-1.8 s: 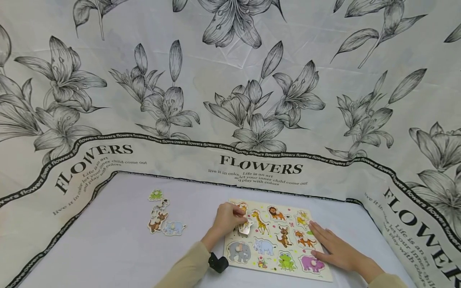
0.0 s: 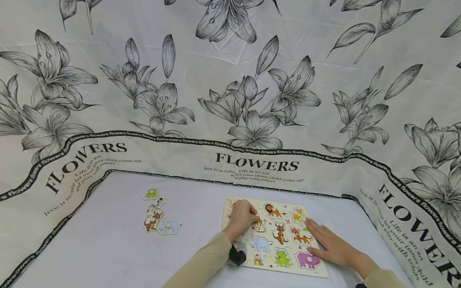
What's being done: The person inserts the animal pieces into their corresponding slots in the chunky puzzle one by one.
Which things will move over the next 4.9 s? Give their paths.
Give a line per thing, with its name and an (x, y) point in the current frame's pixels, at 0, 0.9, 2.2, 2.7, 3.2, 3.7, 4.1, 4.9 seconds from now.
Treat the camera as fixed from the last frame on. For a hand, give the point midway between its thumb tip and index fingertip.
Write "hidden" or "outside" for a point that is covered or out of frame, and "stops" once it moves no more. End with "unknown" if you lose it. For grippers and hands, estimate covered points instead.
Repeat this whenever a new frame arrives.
left hand: (265, 215) (264, 217) (235, 195) (214, 189) (198, 189) (177, 188) (165, 187) (160, 190)

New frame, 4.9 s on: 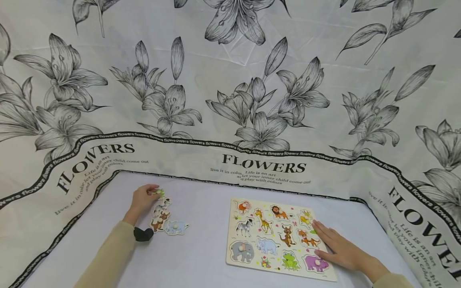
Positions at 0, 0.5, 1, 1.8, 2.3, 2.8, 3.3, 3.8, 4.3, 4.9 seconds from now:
green frog puzzle piece: (159, 193) (160, 193) (160, 193) (159, 193) (165, 194) (175, 196) (188, 199) (204, 206) (218, 210) (234, 219)
left hand: (167, 190) (166, 191) (167, 193) (166, 191) (171, 190) (182, 194) (196, 197) (211, 203) (225, 207) (239, 216)

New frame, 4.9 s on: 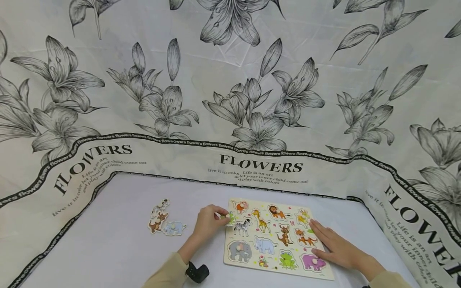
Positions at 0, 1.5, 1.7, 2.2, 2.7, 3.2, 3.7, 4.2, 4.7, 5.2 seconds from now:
green frog puzzle piece: (231, 219) (266, 244) (271, 247) (281, 254) (286, 258) (289, 261) (291, 262) (291, 262) (288, 259) (288, 259)
left hand: (236, 216) (273, 238) (278, 242) (289, 248) (294, 254) (296, 255) (297, 256) (297, 257) (294, 252) (277, 239)

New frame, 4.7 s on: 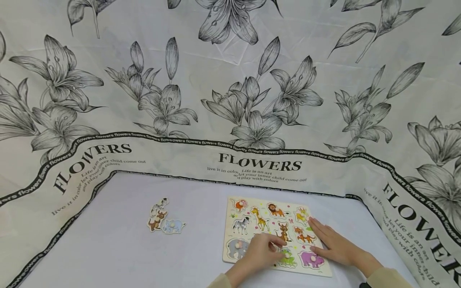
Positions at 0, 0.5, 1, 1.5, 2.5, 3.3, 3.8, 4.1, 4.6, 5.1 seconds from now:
left hand: (293, 249) (276, 237) (258, 227) (234, 218) (200, 222) (172, 215) (163, 216) (163, 217) (167, 218) (168, 219)

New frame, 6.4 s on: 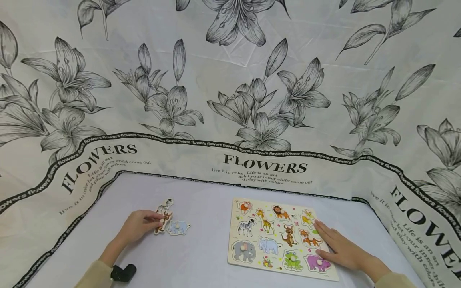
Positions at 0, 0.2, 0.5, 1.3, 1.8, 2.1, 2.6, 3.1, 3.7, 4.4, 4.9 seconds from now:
brown kangaroo puzzle piece: (163, 222) (162, 221) (165, 221) (181, 221) (194, 222) (202, 223) (217, 222) (235, 226) (251, 229) (264, 232) (273, 234)
left hand: (171, 220) (171, 219) (173, 218) (189, 220) (201, 221) (209, 222) (225, 221) (242, 223) (259, 228) (272, 230) (281, 231)

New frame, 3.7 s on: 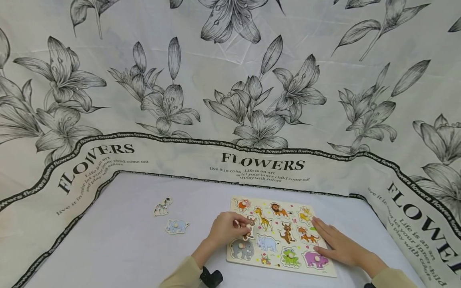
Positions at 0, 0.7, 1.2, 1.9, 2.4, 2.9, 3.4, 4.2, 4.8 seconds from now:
brown kangaroo puzzle piece: (249, 227) (261, 230) (271, 232) (280, 234) (285, 233) (288, 234) stops
left hand: (257, 226) (270, 228) (279, 228) (287, 231) (291, 230) (294, 231) stops

